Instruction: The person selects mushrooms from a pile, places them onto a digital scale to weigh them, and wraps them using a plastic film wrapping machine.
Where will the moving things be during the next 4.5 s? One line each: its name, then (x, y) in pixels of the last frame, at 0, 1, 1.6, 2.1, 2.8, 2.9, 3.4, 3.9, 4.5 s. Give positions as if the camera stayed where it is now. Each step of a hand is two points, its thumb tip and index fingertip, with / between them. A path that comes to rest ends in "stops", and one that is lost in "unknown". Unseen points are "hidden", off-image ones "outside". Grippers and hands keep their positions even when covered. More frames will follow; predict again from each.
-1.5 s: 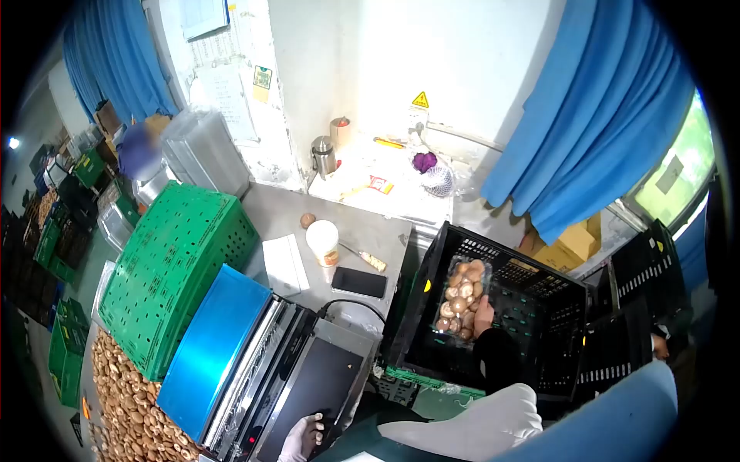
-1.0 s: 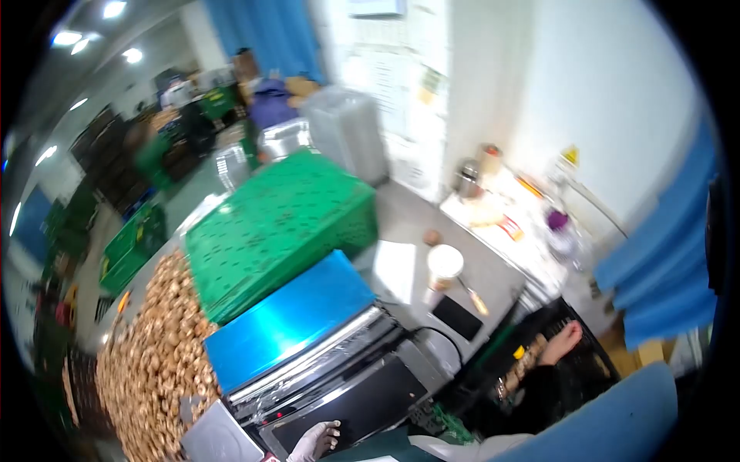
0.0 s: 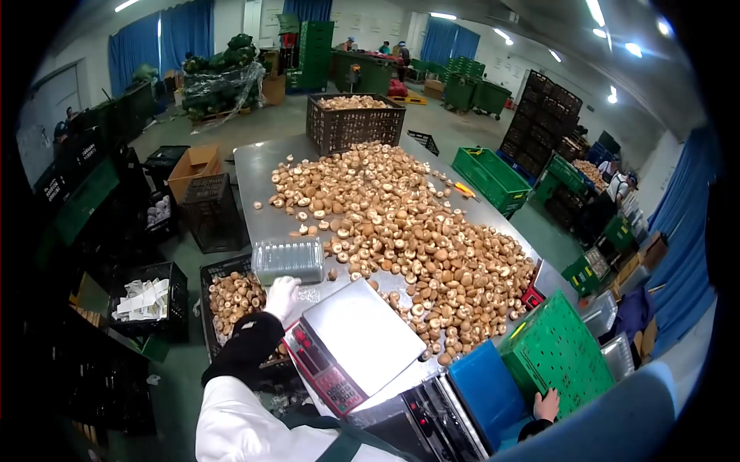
clear plastic tray: (287, 259) (297, 251) (346, 292) (361, 325) (361, 334) stops
small brown mushroom: hidden hidden (408, 304) (369, 347) (396, 352) stops
small brown mushroom: hidden hidden (419, 289) (393, 294) (350, 301) stops
handful of mushrooms: hidden hidden hidden hidden (379, 276) (380, 261) (357, 276) (342, 257) (350, 255)
handful of mushrooms: hidden hidden hidden hidden (399, 298) (395, 298) (391, 286) (386, 271) (360, 270)
left hand: (298, 290)/(297, 282) (290, 269)/(292, 267) (325, 285)/(333, 283) (363, 308)/(371, 304) (380, 277)/(382, 277) (381, 256)/(386, 261) (350, 284)/(364, 280) (346, 256)/(350, 250) (353, 263)/(352, 253)
right hand: (537, 395)/(551, 386) (400, 298)/(402, 299) (421, 280)/(414, 279) (376, 325)/(378, 322) (406, 303)/(402, 298) (398, 307)/(395, 301) (392, 305)/(385, 301) (375, 270)/(381, 266) (372, 275)/(370, 269)

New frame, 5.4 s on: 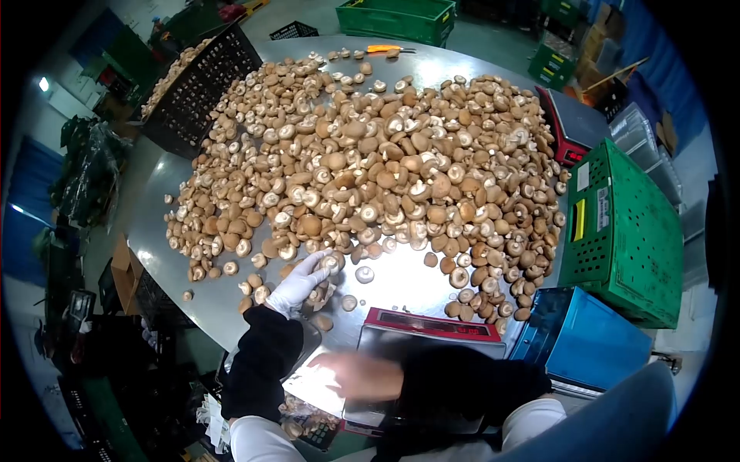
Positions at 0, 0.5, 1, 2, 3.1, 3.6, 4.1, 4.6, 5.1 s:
handful of mushrooms: (323, 283) (306, 307) (330, 337) (268, 449) outside outside outside outside (330, 454)
handful of mushrooms: hidden (347, 296) (387, 310) (359, 449) hidden hidden hidden hidden hidden
left hand: (331, 269)/(333, 251) (301, 291)/(311, 274) (326, 318)/(348, 302) (258, 444)/(271, 425) (319, 448)/(353, 438) (316, 446)/(338, 427) (298, 451)/(307, 427) (302, 451)/(314, 443) (317, 442)/(331, 435)
right hand: (326, 384)/(310, 368) (356, 300)/(346, 293) (388, 288)/(368, 310) (349, 444)/(341, 434) (390, 447)/(383, 435) outside outside outside outside

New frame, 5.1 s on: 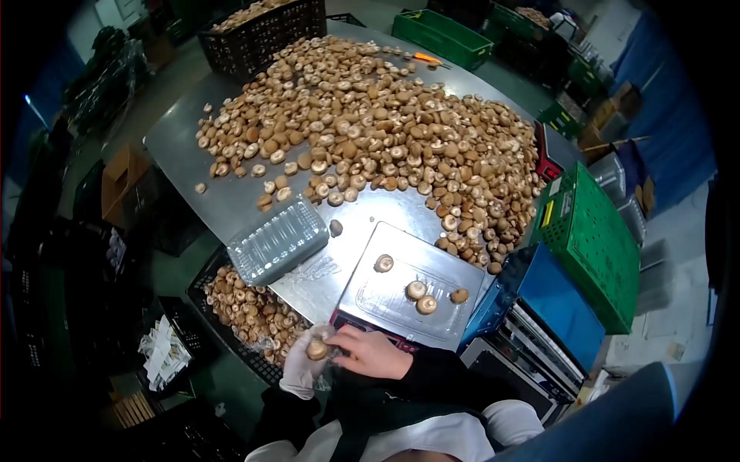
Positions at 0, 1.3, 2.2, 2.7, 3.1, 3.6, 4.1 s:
handful of mushrooms: hidden (463, 245) (448, 234) (465, 213) (486, 223) (491, 244) (438, 290)
left hand: (308, 330)/(324, 324) (392, 213)/(400, 207) (431, 236)/(440, 223) (425, 223)/(427, 214) (445, 213)/(444, 206) (459, 214)/(462, 199) (397, 299)/(410, 277)
right hand: (338, 362)/(332, 344) (453, 255)/(475, 238) (442, 246)/(450, 225) (457, 219)/(465, 206) (497, 214)/(491, 208) (499, 231)/(487, 217) (433, 304)/(440, 279)

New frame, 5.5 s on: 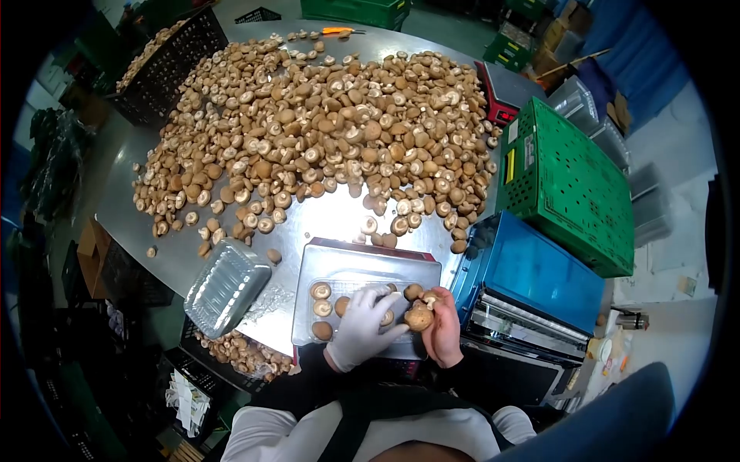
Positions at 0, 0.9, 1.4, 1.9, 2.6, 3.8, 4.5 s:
left hand: (402, 327)/(398, 295) (390, 368)/(401, 345) (301, 387)/(318, 380) (316, 352)/(311, 335) (250, 307)/(240, 288) (387, 249)/(384, 235) (381, 242)/(381, 231)
right hand: (435, 304)/(431, 289) (389, 364)/(394, 358) (398, 342)/(401, 340) (376, 330)/(381, 318) (334, 401)/(319, 385) (389, 197)/(385, 185) (402, 218)/(401, 208)

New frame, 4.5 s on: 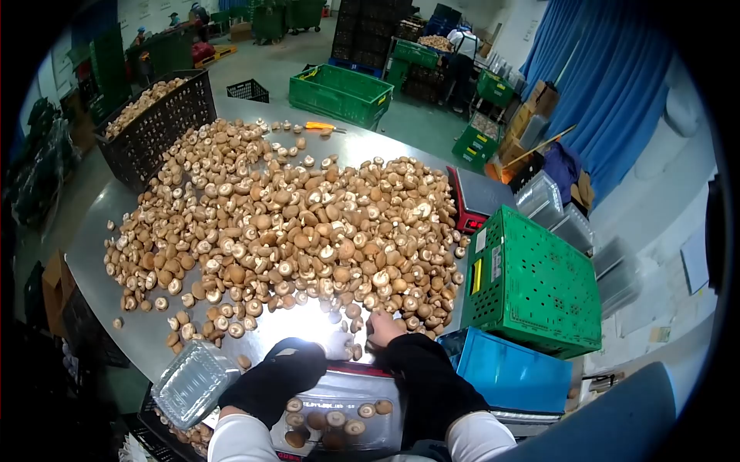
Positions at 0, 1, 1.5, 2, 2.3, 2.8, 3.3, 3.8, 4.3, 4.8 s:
handful of mushrooms: hidden (353, 379) (364, 416) (356, 409) (358, 412) (312, 417) hidden hidden hidden hidden
handful of mushrooms: hidden (393, 390) (381, 434) (371, 429) stops
left hand: (350, 355)/(349, 343) (346, 371)/(364, 365) (356, 436)/(374, 424) (319, 427)/(321, 416) (353, 423)/(356, 404) (302, 415)/(310, 395) (324, 443)/(327, 426) (217, 421)/(198, 401) (262, 381)/(257, 354) (305, 340)/(309, 312)
right hand: (371, 333)/(370, 323) (406, 368)/(393, 372) (387, 430)/(377, 418) (392, 435)/(386, 425) (377, 418)/(375, 410) (390, 413)/(388, 404) (393, 417)/(390, 405) (408, 431)/(404, 414) outside (521, 454)/(538, 418)

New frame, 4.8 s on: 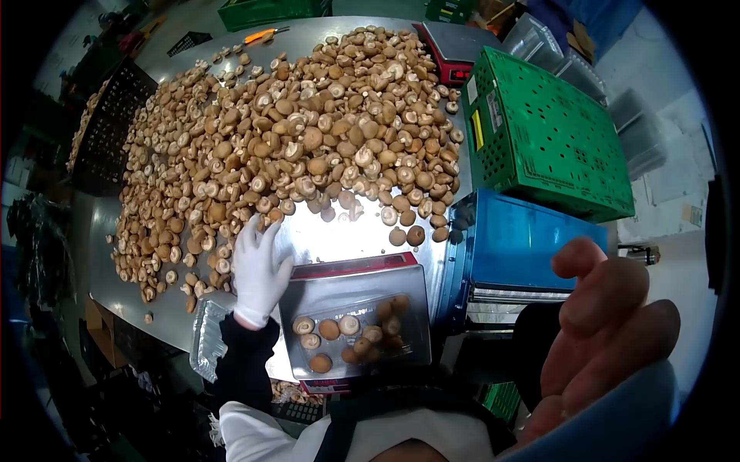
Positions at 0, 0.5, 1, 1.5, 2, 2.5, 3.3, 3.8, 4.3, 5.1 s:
handful of mushrooms: hidden hidden hidden (322, 217) (319, 240) (316, 272) (299, 346) (299, 350) (320, 343) hidden
handful of mushrooms: hidden hidden (374, 219) (382, 203) (391, 200) (388, 289) (374, 320) (373, 319) (411, 331) (366, 327)
left hand: (284, 256)/(274, 224) (388, 178)/(401, 145) (343, 217)/(351, 208) (329, 226)/(328, 217) (350, 235)/(360, 227) (328, 292)/(330, 259) (302, 357)/(284, 332) (298, 359)/(285, 338) (314, 349)/(307, 333) (351, 353)/(342, 329)
right hand: (527, 439)/(562, 385) (423, 150)/(440, 143) (368, 230)/(378, 197) (377, 214)/(385, 190) (382, 206)/(381, 195) (388, 292)/(376, 281) (387, 338)/(381, 296) (384, 331)/(377, 303) (420, 343)/(406, 319) (370, 324)/(362, 312)

